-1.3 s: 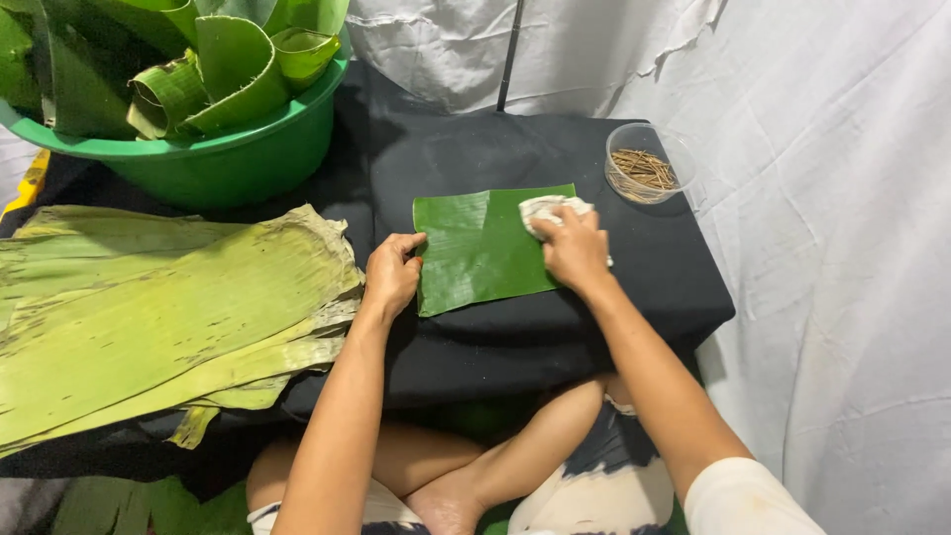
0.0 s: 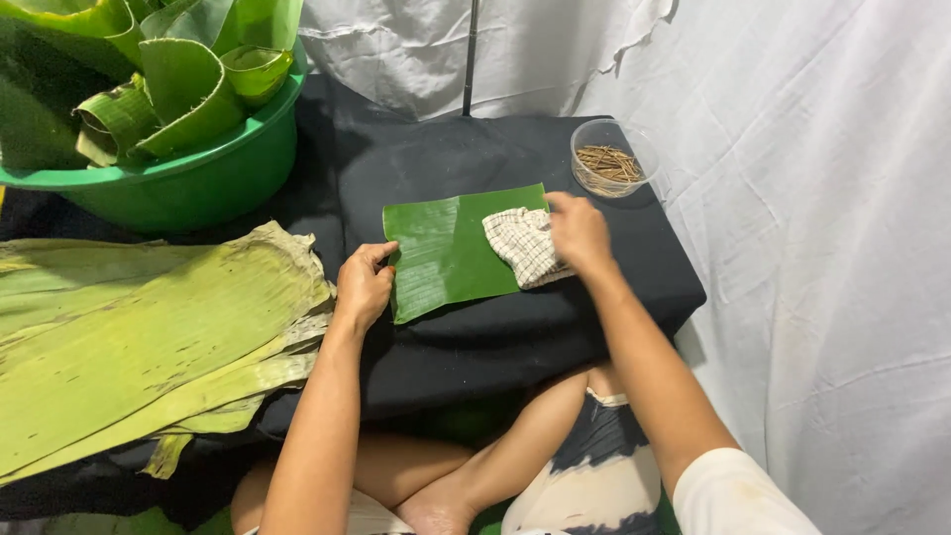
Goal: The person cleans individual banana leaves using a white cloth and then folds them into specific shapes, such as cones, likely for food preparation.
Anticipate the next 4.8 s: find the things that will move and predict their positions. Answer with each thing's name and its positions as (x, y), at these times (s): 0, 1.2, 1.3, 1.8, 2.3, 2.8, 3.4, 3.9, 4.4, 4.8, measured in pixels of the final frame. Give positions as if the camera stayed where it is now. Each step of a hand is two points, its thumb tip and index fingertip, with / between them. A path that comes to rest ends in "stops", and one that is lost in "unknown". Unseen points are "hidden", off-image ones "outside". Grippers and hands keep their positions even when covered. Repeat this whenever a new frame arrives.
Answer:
white checked cloth: (525, 245) (480, 247) (480, 247) (505, 228) (508, 211) (429, 227) (430, 246) (507, 222) (419, 233) (508, 221)
left hand: (390, 271)/(396, 245) (391, 272)/(399, 245) (391, 264)/(392, 241) (528, 253)/(513, 226) (527, 228)/(520, 207) (453, 242)/(442, 220) (451, 265)/(441, 238) (529, 246)/(519, 222) (443, 252)/(430, 227) (529, 244)/(520, 220)
right hand: (557, 218)/(544, 202) (548, 236)/(559, 213) stops

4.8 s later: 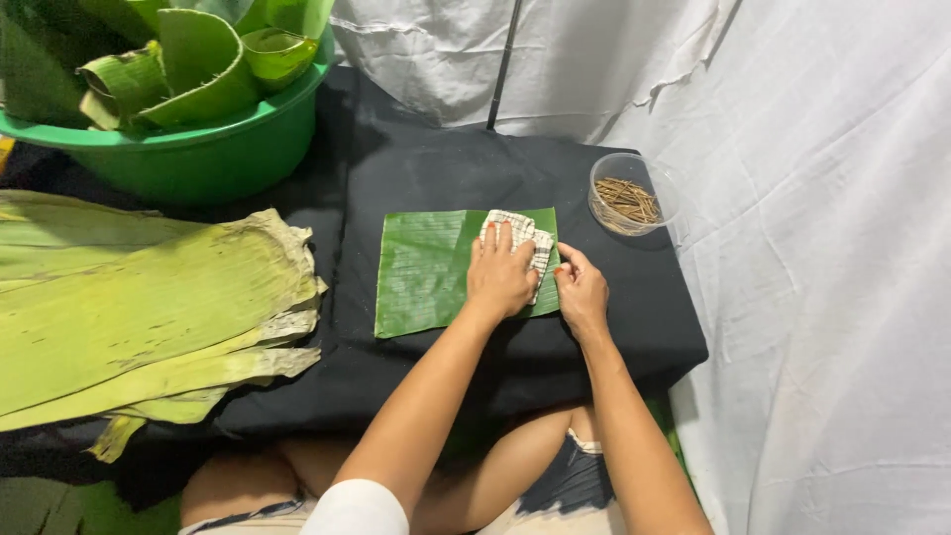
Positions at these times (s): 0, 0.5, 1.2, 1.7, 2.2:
white checked cloth: (517, 245) (421, 236) (450, 243) (507, 259) (425, 264)
left hand: (534, 273)/(529, 246) (443, 255)/(436, 230) (467, 263)/(464, 237) (522, 289)/(522, 261) (447, 292)/(439, 259)

